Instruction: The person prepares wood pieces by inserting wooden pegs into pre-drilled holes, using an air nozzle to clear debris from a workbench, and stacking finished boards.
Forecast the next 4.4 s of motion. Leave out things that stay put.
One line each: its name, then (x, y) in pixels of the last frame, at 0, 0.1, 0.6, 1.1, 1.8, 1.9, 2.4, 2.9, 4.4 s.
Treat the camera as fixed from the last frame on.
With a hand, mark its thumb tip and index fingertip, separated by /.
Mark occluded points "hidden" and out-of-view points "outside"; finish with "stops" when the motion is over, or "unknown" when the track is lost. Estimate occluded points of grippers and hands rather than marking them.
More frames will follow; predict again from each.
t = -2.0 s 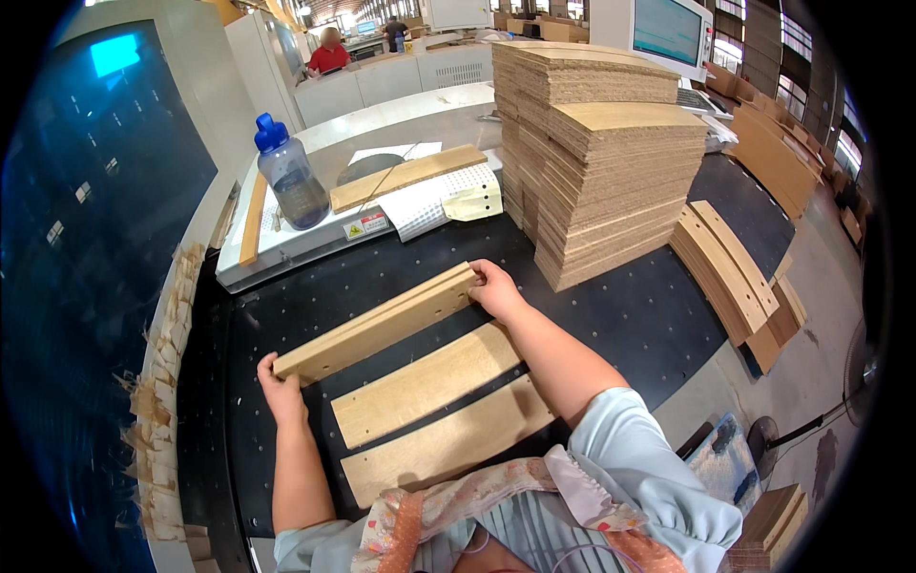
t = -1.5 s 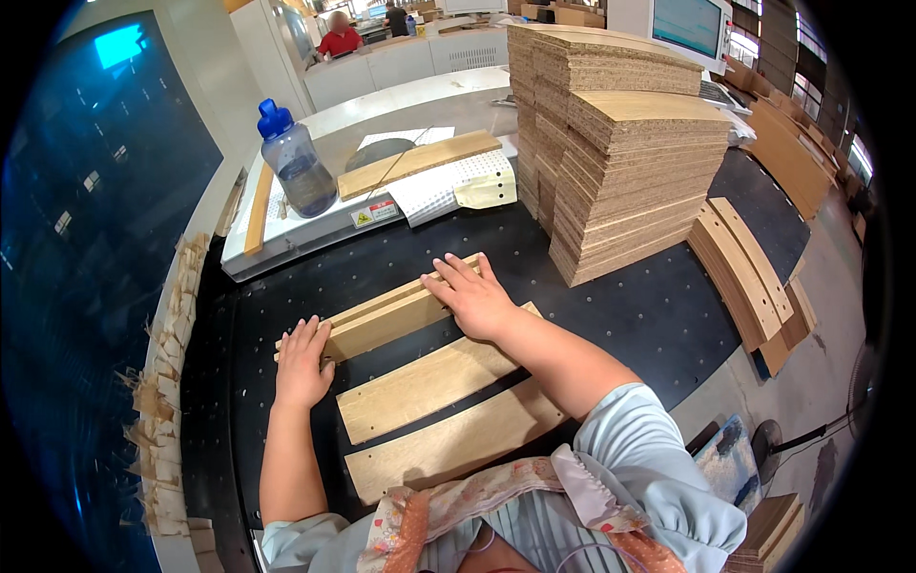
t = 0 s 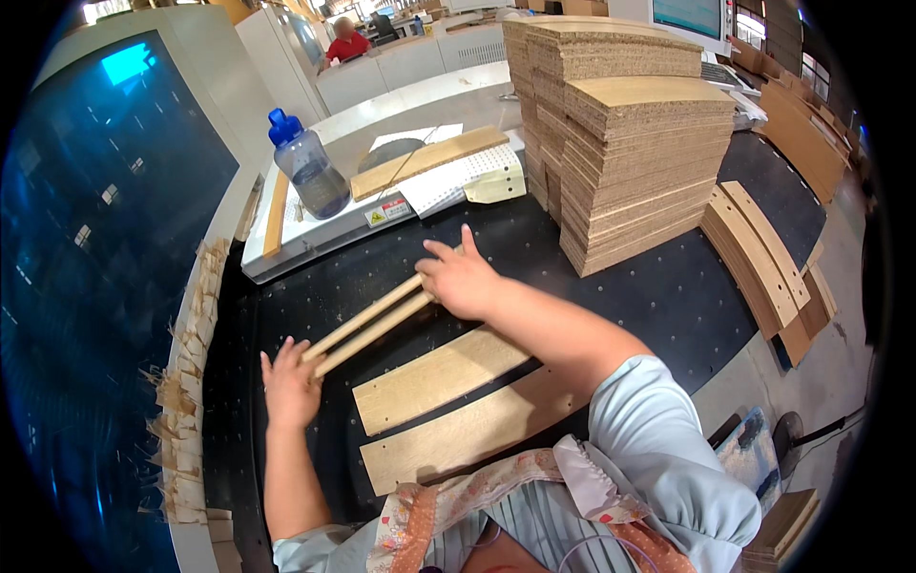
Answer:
pair of drilled wooden boards: (369, 324) (362, 322) (378, 349) (434, 365) (375, 237) (338, 256) (329, 278) (306, 343) (474, 357)
left hand: (318, 378)/(323, 358) (312, 376)/(315, 354) (331, 397)/(324, 385) (375, 413)/(368, 399) (373, 319)/(365, 300) (370, 326)/(358, 305) (377, 338)/(355, 312) (277, 358)/(277, 356) (437, 399)/(424, 386)
right hand: (438, 292)/(430, 281) (439, 295)/(428, 282) (451, 321)/(446, 310) (518, 333)/(511, 321) (501, 230)/(506, 167) (442, 283)/(446, 219) (402, 336)/(401, 285) (533, 301)/(538, 266) (550, 274)/(552, 257)

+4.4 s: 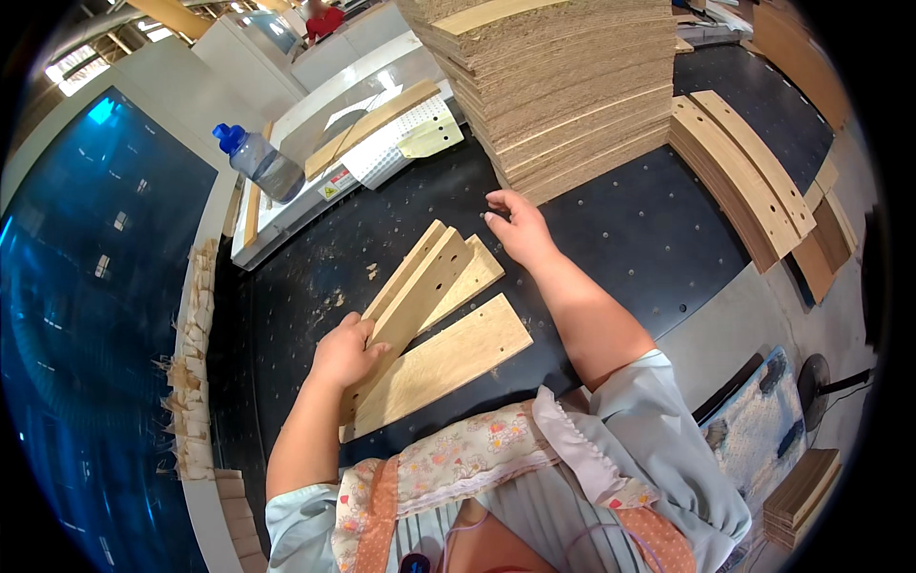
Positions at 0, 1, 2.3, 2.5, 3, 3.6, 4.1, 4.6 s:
pair of drilled wooden boards: (404, 307) (339, 227) (775, 169) (746, 151) (725, 154) (737, 165) stops
pair of drilled wooden boards: (437, 347) (437, 347) (437, 347) (437, 347) (437, 347) (437, 347) (412, 356) (414, 348)
left hand: (385, 349)/(374, 338) (371, 269)/(352, 249) (525, 327)/(535, 315) (486, 331)/(494, 317) (450, 357)/(455, 344) (354, 402)/(333, 382) (358, 416)/(340, 399) (340, 384)/(329, 369)
right hand: (488, 216)/(490, 198) (401, 269)/(393, 235) (778, 266)/(803, 218) (760, 227)/(773, 185) (749, 223)/(756, 177) (569, 325)/(559, 282) (527, 320)/(525, 283) (504, 266)/(508, 235)

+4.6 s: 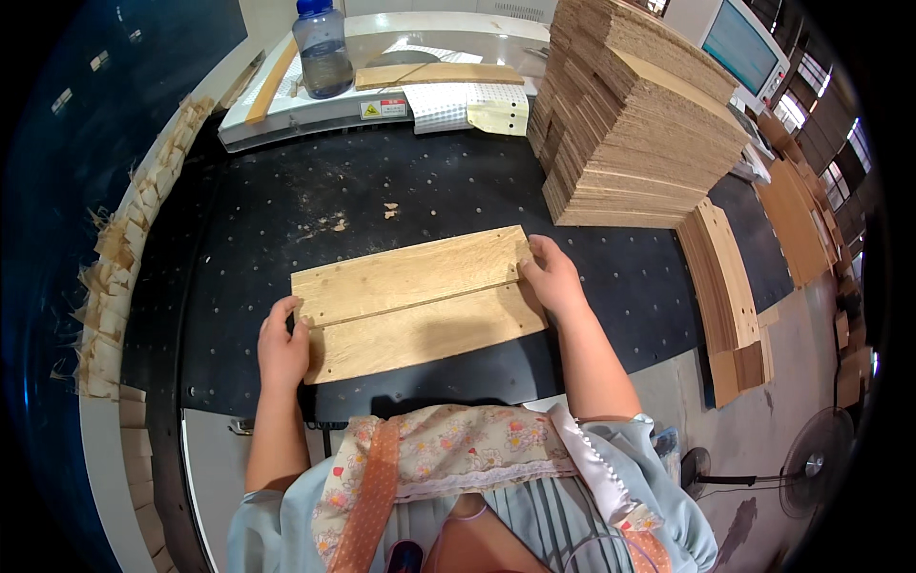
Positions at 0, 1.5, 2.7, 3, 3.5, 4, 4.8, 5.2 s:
pair of drilled wooden boards: (418, 308) (397, 247) (429, 360) (409, 340) (320, 235) (354, 284) (370, 300) (380, 298)
left hand: (305, 320)/(295, 299) (283, 302)/(255, 264) (300, 438)/(264, 385) (285, 400)/(259, 356) (235, 273)/(217, 252) (258, 332)/(234, 297) (311, 333)/(308, 318) (356, 327)/(346, 310)
right hand: (523, 263)/(533, 237) (498, 252)/(509, 201) (533, 361)/(543, 305) (518, 329)/(511, 269) (425, 216)/(408, 183) (475, 280)/(461, 233) (440, 301)/(432, 285) (432, 290)/(423, 282)

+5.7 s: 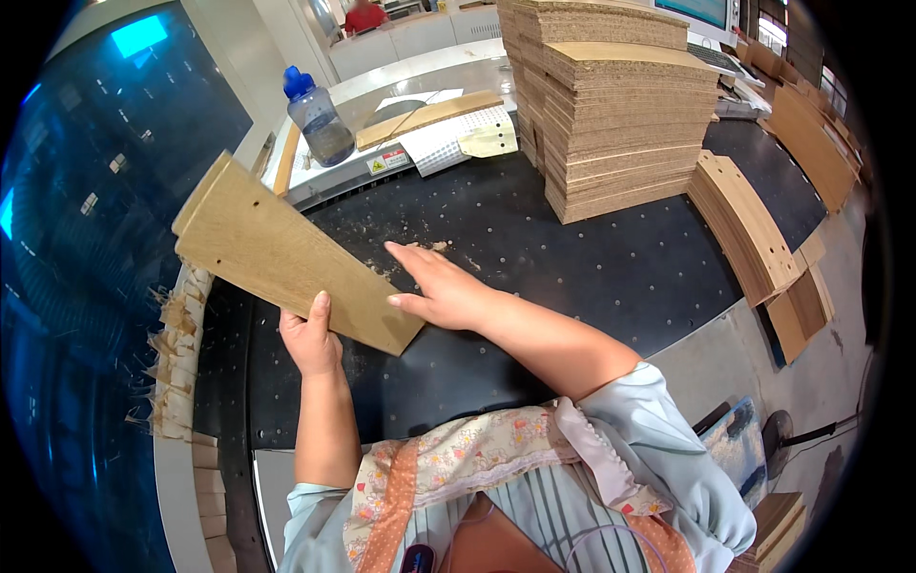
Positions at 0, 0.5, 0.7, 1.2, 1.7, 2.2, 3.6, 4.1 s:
pair of drilled wooden boards: (298, 261) (320, 260) (307, 244) (298, 306) (297, 293) (443, 333) (410, 329) (429, 321)
left hand: (322, 293)/(307, 271) (359, 309)/(347, 286) (321, 284)/(308, 265) (295, 295)/(290, 295) (284, 271)/(276, 271) (401, 385)/(396, 371) (393, 369)/(379, 363) (419, 358)/(403, 359)
right hand: (395, 301)/(393, 244) (388, 319)/(391, 256) (435, 294)/(437, 238) (483, 277)/(488, 246) (478, 290)/(479, 261) (535, 227)/(542, 209) (525, 242)/(524, 230) (483, 314)/(468, 293)

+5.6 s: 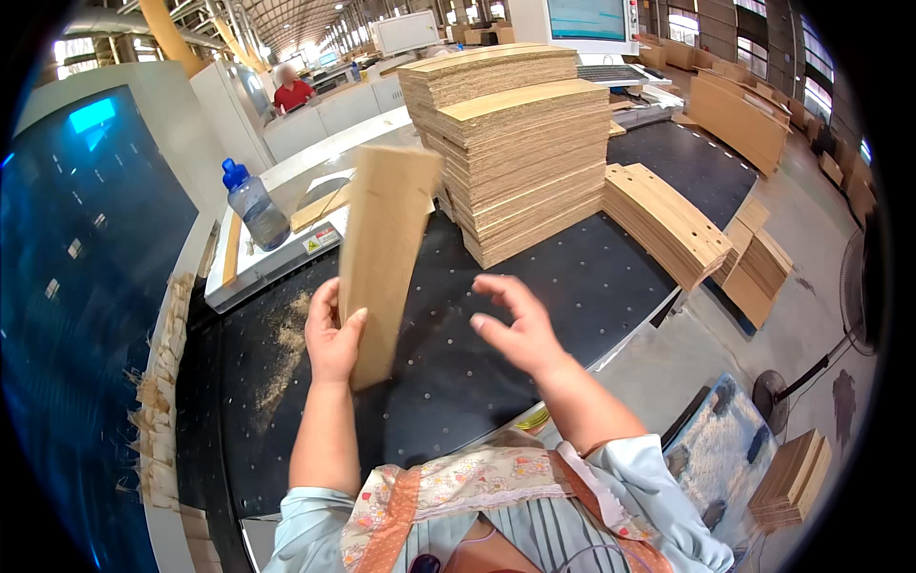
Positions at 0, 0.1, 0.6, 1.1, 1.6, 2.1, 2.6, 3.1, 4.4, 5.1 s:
pair of drilled wooden boards: (384, 262) (398, 286) (417, 315) (683, 229) (680, 184) (666, 197) (679, 198) stops
air nozzle with coiled hose: (381, 503) (381, 503) (381, 503) (381, 503) (381, 503) (381, 503) (381, 503) (381, 503) (380, 531) (409, 485)
left hand: (364, 311)/(345, 280) (357, 326)/(356, 297) (421, 351)/(432, 344) (495, 388)/(517, 367) (504, 401)/(509, 383) (498, 403)/(503, 393) (507, 403)/(512, 379) (467, 451)/(458, 460) (396, 526)/(404, 510) (418, 504)/(398, 509)
right hand: (477, 322)/(481, 279) (502, 292)/(509, 253) (493, 391)/(480, 313) (691, 341)/(720, 286) (702, 240)/(709, 204) (692, 245)/(695, 214) (695, 214)/(708, 196) (538, 374)/(531, 351) (538, 358)/(539, 335) (533, 376)/(531, 353)

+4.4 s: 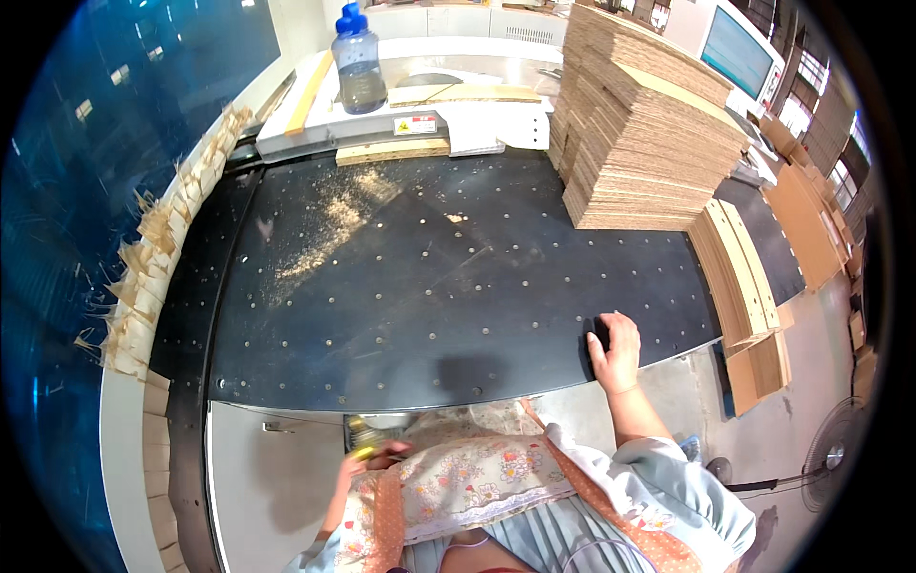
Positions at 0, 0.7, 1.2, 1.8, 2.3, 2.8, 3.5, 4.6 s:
air nozzle with coiled hose: (364, 454) (436, 418) (321, 449) (390, 464) (289, 499) (328, 477) (358, 418) (385, 423)
left hand: (383, 454)/(394, 438) (421, 440)/(397, 437) (325, 470)/(304, 468) (385, 479)/(364, 479) (298, 509)/(284, 514) (335, 492)/(318, 495) (359, 437)/(334, 433) (382, 438)/(360, 434)
right hand: (594, 337)/(606, 316) (584, 352)/(592, 329) (583, 352)/(593, 327) (591, 348)/(599, 324) stops

